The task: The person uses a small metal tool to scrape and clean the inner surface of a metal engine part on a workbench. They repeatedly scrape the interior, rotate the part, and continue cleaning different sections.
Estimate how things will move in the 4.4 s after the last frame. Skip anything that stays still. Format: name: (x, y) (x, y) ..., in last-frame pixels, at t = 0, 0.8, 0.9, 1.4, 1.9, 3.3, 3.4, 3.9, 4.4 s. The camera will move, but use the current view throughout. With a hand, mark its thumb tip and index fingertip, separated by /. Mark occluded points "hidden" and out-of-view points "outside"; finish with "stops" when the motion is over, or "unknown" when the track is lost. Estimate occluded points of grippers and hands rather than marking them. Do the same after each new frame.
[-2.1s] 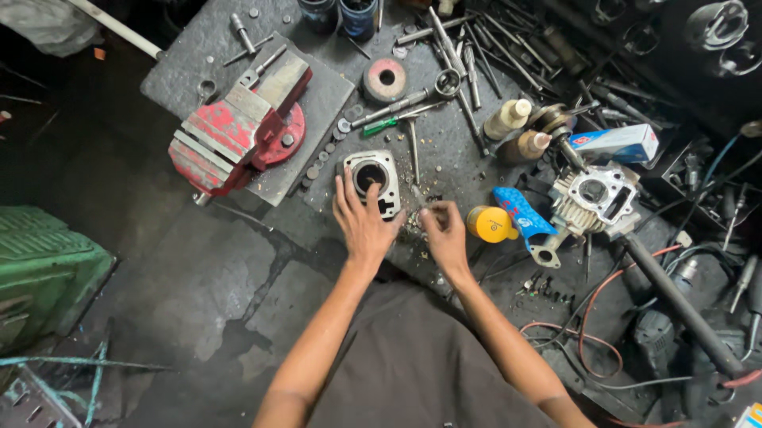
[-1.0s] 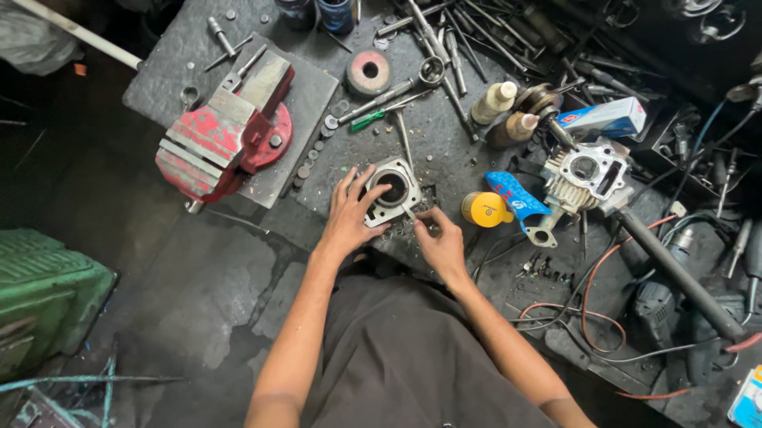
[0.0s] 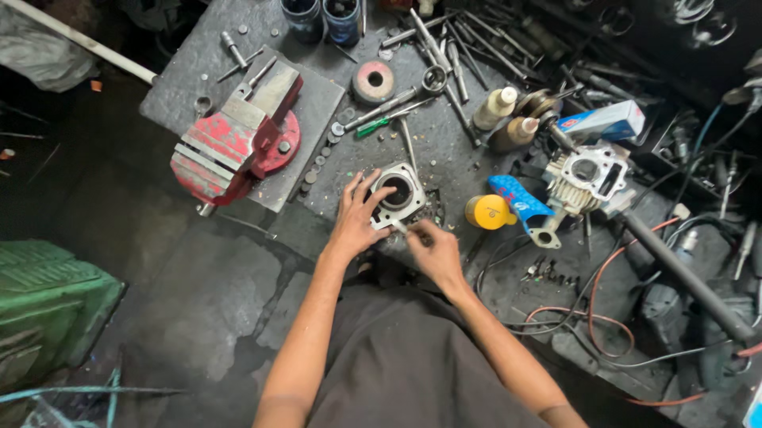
finned metal engine cylinder block: (395, 195) (393, 196) (392, 196) (393, 197) (392, 200) (375, 187) stops
left hand: (392, 232)/(393, 189) (355, 222)/(393, 191) (355, 219)/(393, 190) (363, 224)/(393, 195) (358, 229)/(392, 188) (393, 215)/(374, 189) (394, 213)/(373, 185) (403, 221)/(379, 188) (404, 212)/(377, 190)
right hand: (412, 232)/(412, 226) (412, 229)/(412, 224) (400, 236)/(402, 230) (404, 236)/(406, 233) (405, 230)/(409, 227) (421, 245)/(423, 243) (419, 242)/(421, 237) (404, 227)/(409, 221) (408, 223)/(416, 218)

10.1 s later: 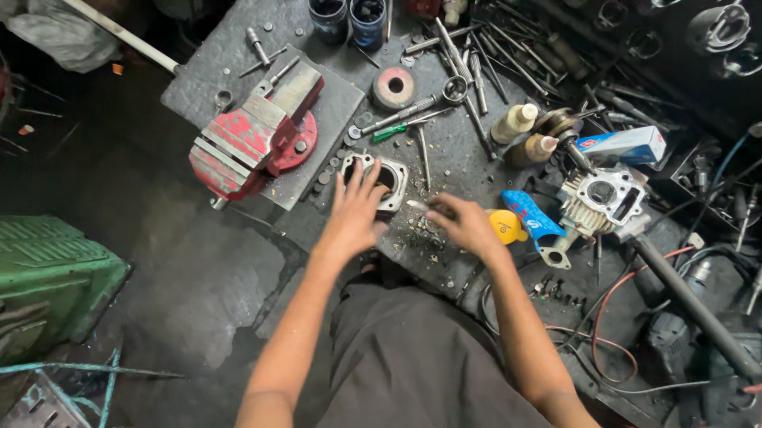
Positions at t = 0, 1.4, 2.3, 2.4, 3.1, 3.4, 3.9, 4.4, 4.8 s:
finned metal engine cylinder block: (376, 182) (365, 187) (397, 188) (397, 187) (391, 188) stops
small metal scraper blade: (419, 206) (414, 184) (406, 206) hidden hidden hidden hidden hidden hidden
left hand: (380, 230)/(382, 193) (401, 224)/(375, 197) (414, 177)/(405, 167) (414, 176)/(407, 165) (418, 179)/(411, 168) stops
right hand: (426, 215)/(427, 202) (423, 197)/(427, 188) (409, 212)/(413, 207) (413, 203)/(419, 199) (397, 217)/(397, 219) (408, 203)/(411, 208) (399, 210)/(399, 211) (407, 202)/(406, 213) (408, 207)/(407, 217)

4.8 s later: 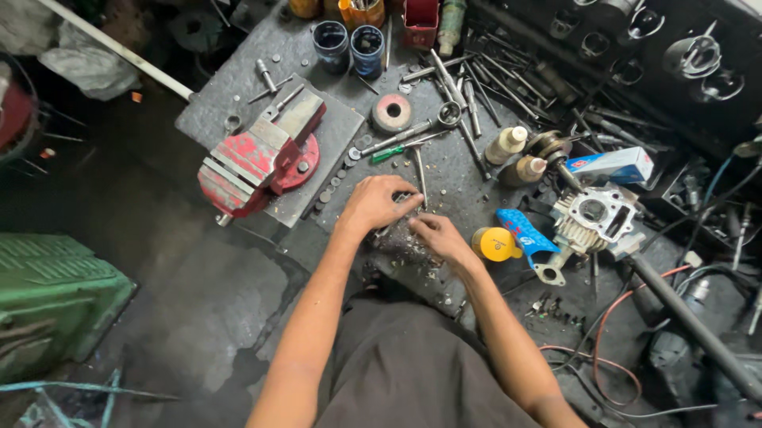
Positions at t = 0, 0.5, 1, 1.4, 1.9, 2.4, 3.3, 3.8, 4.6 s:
right hand: (412, 227)/(410, 237) (402, 231)/(402, 230) (394, 235)/(399, 238) (399, 230)/(403, 229) (403, 224)/(408, 223) (399, 235)/(402, 234) (408, 226)/(412, 226) (402, 235)/(406, 233) (404, 232)/(407, 228)

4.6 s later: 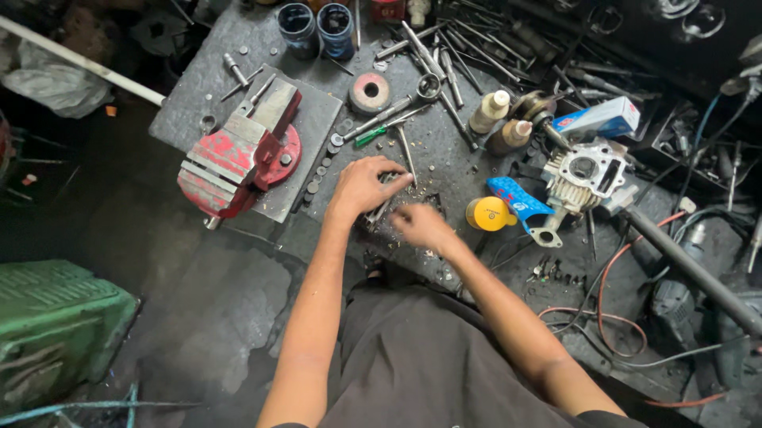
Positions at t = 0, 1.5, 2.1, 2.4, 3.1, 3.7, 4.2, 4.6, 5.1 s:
finned metal engine cylinder block: (380, 195) (359, 186) (363, 181) (361, 180) (360, 179) (348, 188) (385, 194) stops
small metal scraper blade: hidden (408, 242) hidden hidden hidden (420, 214) (404, 213) hidden hidden
left hand: (411, 181)/(401, 172) (388, 182)/(350, 144) (383, 165)/(365, 155) (383, 166)/(365, 155) (383, 166)/(363, 156) (362, 207)/(324, 184) (407, 188)/(393, 172) stops
right hand: (396, 215)/(398, 210) (415, 243)/(418, 255) (376, 209)/(373, 208) (382, 203)/(382, 202) (384, 198)/(391, 205) (425, 221)/(423, 229) (406, 218)/(413, 212) (396, 229)/(396, 222) (402, 215)/(406, 201)

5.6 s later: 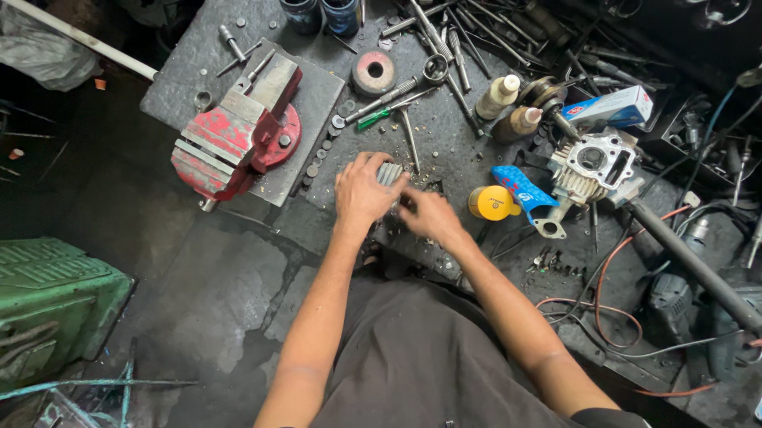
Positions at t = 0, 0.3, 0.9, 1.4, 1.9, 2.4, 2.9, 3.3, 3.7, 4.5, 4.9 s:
finned metal engine cylinder block: (383, 183) (383, 183) (383, 183) (382, 183) (382, 183) (382, 183) (374, 189) (373, 186) (364, 177) stops
left hand: (406, 177)/(390, 162) (406, 177)/(389, 162) (405, 180)/(389, 163) (404, 178)/(388, 162) (403, 178)/(387, 163) (404, 176)/(388, 162) (370, 198)/(345, 169) (387, 207)/(355, 164) (393, 166)/(360, 139) (381, 155)/(364, 145) (382, 154)/(364, 145)
right hand: (397, 212)/(396, 192) (397, 216)/(396, 191) (391, 215)/(389, 195) (401, 209)/(404, 195) (391, 215)/(392, 207) (398, 215)/(400, 223) (416, 213)/(414, 220) (425, 218)/(424, 222) (400, 219)/(404, 210) (386, 215)/(389, 208) (386, 208)/(392, 201)

